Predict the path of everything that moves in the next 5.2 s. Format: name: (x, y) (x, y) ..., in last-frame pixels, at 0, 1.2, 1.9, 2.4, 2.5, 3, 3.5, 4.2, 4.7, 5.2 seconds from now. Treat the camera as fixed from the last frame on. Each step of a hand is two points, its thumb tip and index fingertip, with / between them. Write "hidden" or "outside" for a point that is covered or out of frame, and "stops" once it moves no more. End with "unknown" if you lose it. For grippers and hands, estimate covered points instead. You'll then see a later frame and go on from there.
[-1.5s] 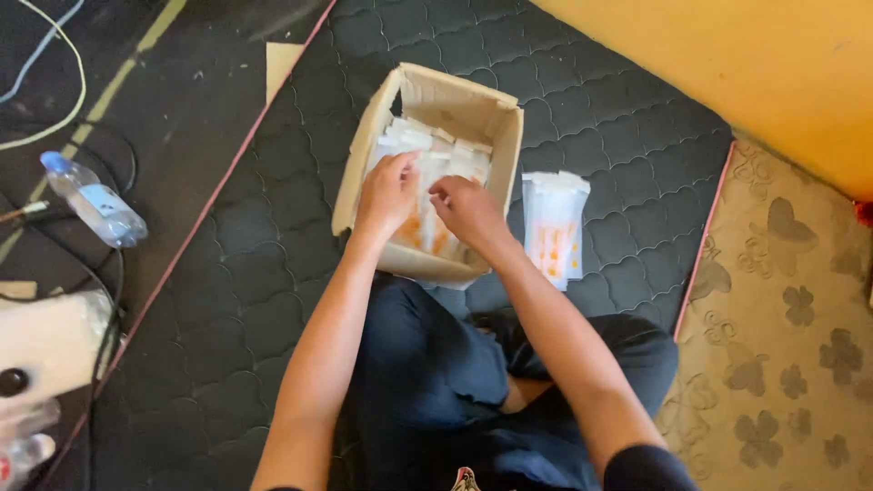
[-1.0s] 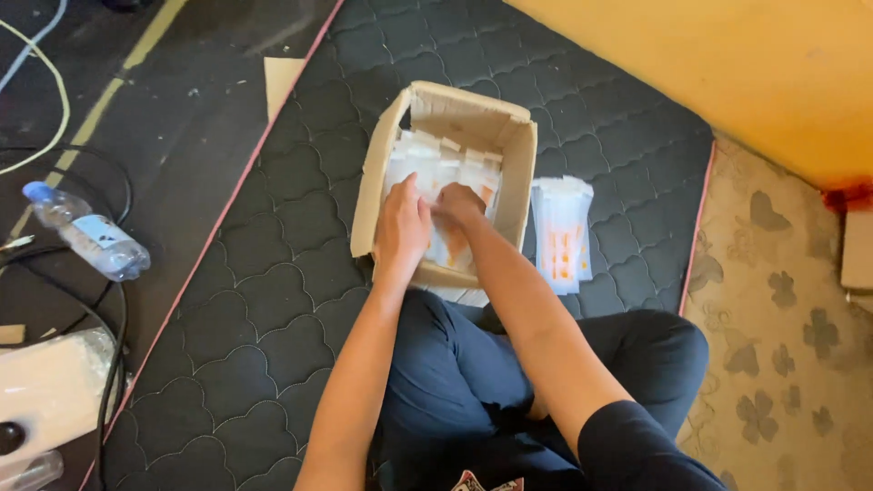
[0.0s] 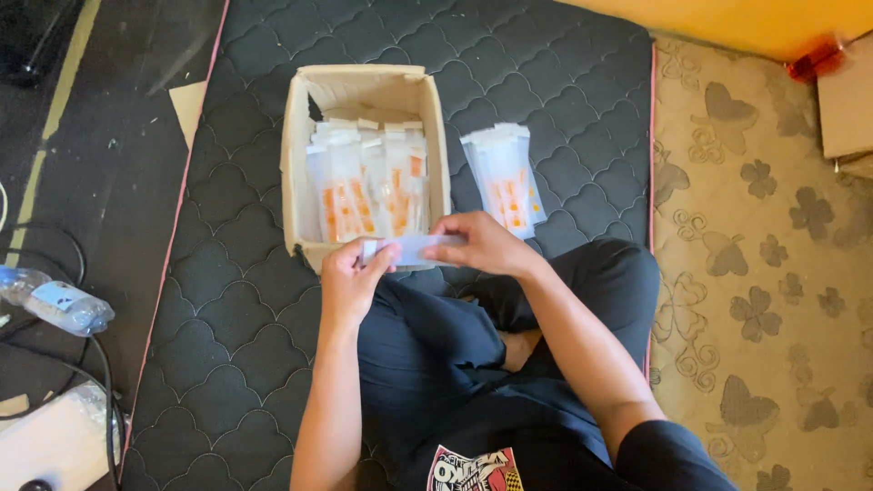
translucent plastic sleeve with orange print: (413, 250) (524, 267) (512, 267) (554, 271) (554, 261) (535, 271) (525, 276) (524, 278) (535, 281) (544, 267)
left hand: (397, 249)/(389, 251) (485, 261)/(482, 263) (475, 261)/(472, 262) (533, 301)/(523, 282) (544, 268)/(534, 250) (535, 219)/(533, 222) (523, 210)/(522, 212) (523, 212)/(522, 214) (487, 247)/(488, 246) (483, 275)/(484, 275)
right hand: (430, 257)/(432, 251) (589, 270)/(585, 259) (569, 272)/(572, 263) (563, 241)/(570, 223) (556, 249)/(567, 218) (527, 286)/(539, 247) (525, 330)/(529, 297) (526, 333)/(529, 302) (570, 310)/(571, 303) (541, 283)/(544, 279)

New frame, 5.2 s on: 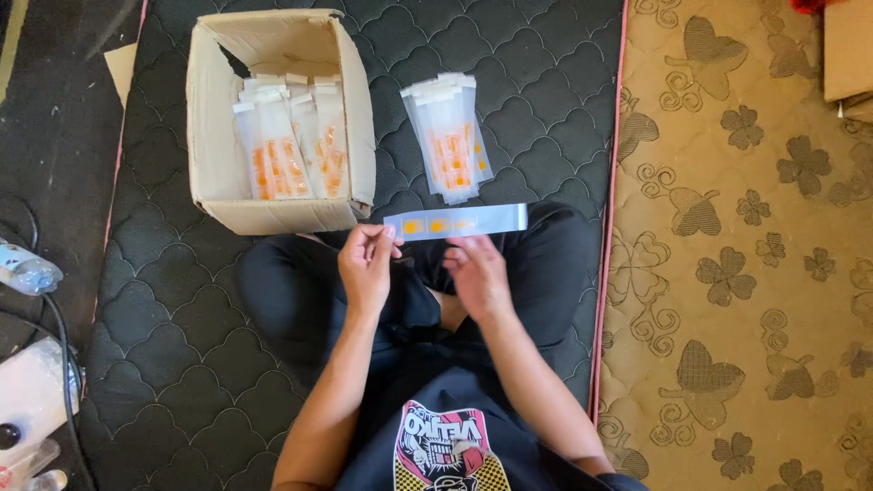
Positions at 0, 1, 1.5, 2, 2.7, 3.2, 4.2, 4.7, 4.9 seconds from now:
left hand: (390, 232)/(392, 232) (377, 218)/(377, 216) (377, 221)/(372, 214) (372, 223)/(368, 220) (378, 246)/(375, 245) (447, 220)/(440, 213) (440, 170)/(437, 169) (446, 162)/(445, 161) (445, 158)/(444, 158)
right hand: (462, 241)/(467, 237) (494, 217)/(501, 221) (496, 216)/(500, 218) (494, 214)/(499, 217) (498, 208)/(501, 201) (438, 228)/(469, 181) (443, 289)/(447, 276) (454, 284)/(454, 273) (460, 280)/(460, 262)

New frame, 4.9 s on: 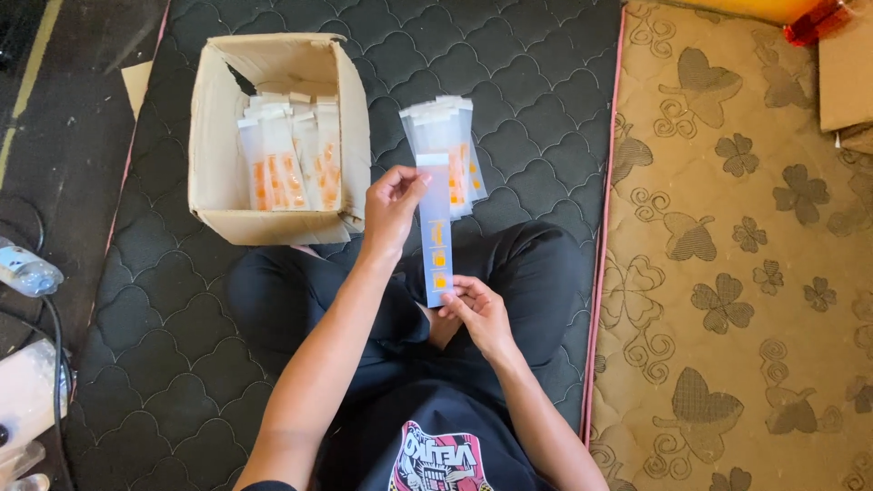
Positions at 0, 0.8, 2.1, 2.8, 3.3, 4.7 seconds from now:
translucent plastic sleeve with orange print: (436, 230) (429, 241) (434, 257) (433, 260) (433, 257) (446, 261)
left hand: (431, 177)/(431, 177) (422, 184)/(419, 183) (431, 191)/(433, 193) (436, 188)/(435, 190) (434, 186)/(432, 187) (393, 263)/(391, 258)
right hand: (445, 297)/(446, 279) (437, 313)/(436, 313) (434, 279)/(439, 268) (439, 316)/(440, 307) (438, 314)/(439, 307) (418, 258)/(427, 262)

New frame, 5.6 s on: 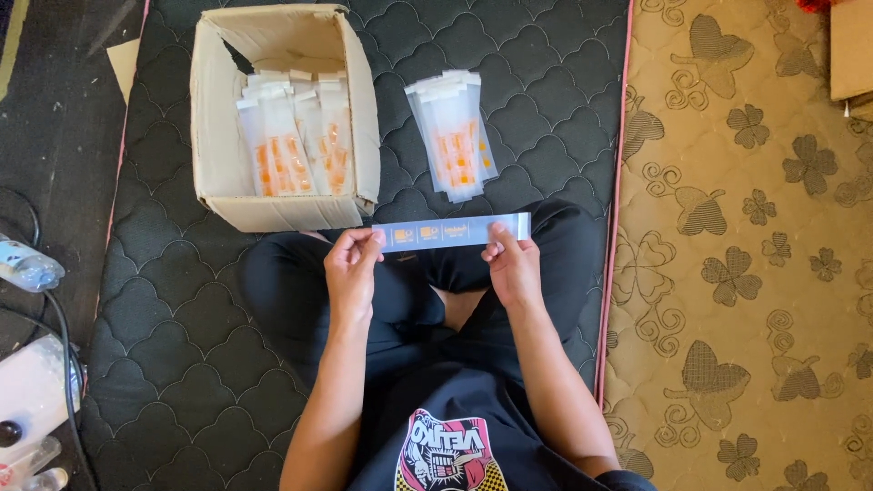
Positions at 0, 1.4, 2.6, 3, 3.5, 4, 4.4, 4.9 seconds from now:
translucent plastic sleeve with orange print: (452, 233) (461, 234) (447, 228) (446, 227) (446, 226) (454, 217) (481, 227) (448, 215)
left hand: (383, 234)/(380, 232) (436, 237)/(432, 212) (449, 166)/(447, 175) (450, 167)/(448, 173) (452, 165)/(448, 171) (399, 200)/(395, 202) (415, 222)/(413, 220) (386, 216)/(383, 215)
right hand: (493, 224)/(500, 228) (460, 204)/(465, 204) (448, 291)/(452, 287) (447, 290)/(451, 288) (445, 291)/(450, 285) (517, 236)/(520, 235) (427, 232)/(428, 245) (473, 216)/(475, 219)

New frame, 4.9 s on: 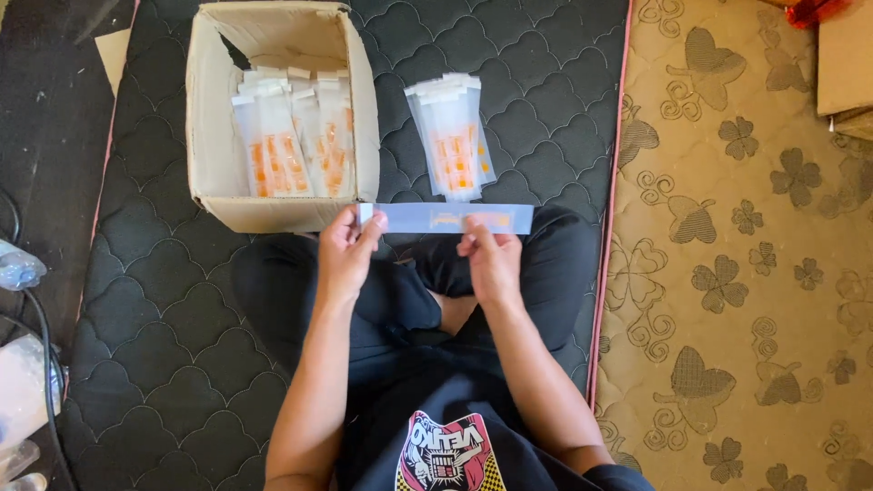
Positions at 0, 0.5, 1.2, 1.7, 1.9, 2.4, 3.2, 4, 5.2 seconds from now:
translucent plastic sleeve with orange print: (446, 218) (432, 214) (430, 215) (461, 231) (467, 247) (461, 226) (449, 232) (448, 232) (469, 250)
left hand: (383, 218)/(380, 218) (372, 213)/(370, 213) (370, 217)/(368, 218) (404, 265)/(404, 261) (455, 307)/(452, 278) (455, 201)/(456, 203) (445, 158)/(448, 159) (444, 160)/(447, 159) (453, 267)/(449, 263)
right hand: (470, 220)/(472, 222) (507, 216)/(510, 215) (504, 215)/(507, 213) (514, 192)/(515, 192) (483, 196)/(488, 193) (456, 229)/(478, 188) (457, 285)/(458, 276) (457, 286)/(455, 269) (491, 229)/(478, 243)

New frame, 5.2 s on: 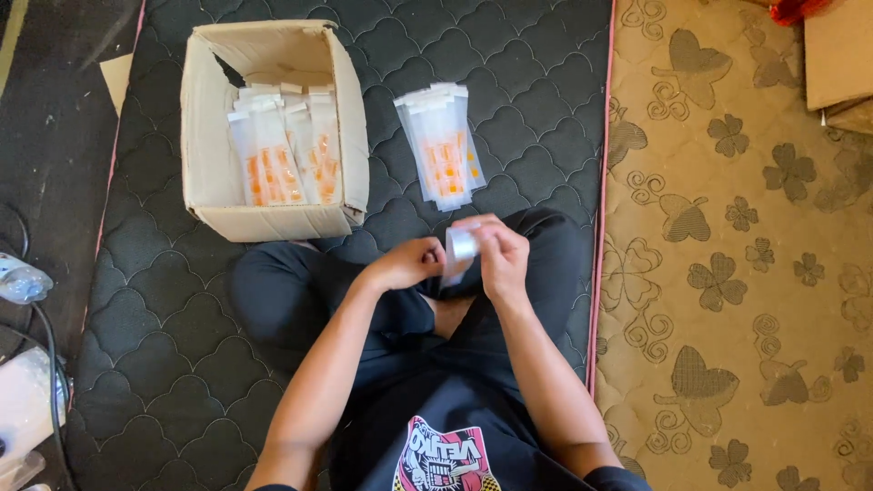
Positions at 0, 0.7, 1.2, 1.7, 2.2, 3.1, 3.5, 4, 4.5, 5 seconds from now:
translucent plastic sleeve with orange print: (458, 251) (441, 227) (430, 225) (429, 226) (440, 229) (440, 158) (438, 168) (441, 155) (432, 151) (432, 151)
left hand: (446, 269)/(442, 265) (439, 176)/(431, 187) (430, 163)/(422, 174) (433, 164)/(425, 177) (445, 172)/(433, 181) (429, 106)/(431, 103) (429, 122)/(434, 121) (445, 92)/(443, 103) (289, 151)/(290, 148) (273, 128)/(259, 111)
right hand: (476, 228)/(465, 242) (445, 233)/(451, 223) (441, 301)/(443, 288) (444, 303)/(447, 283) (459, 305)/(471, 277) (456, 207)/(454, 204) (454, 214)/(457, 213) (436, 176)/(449, 173) (313, 148)/(322, 145) (309, 150)/(318, 141)

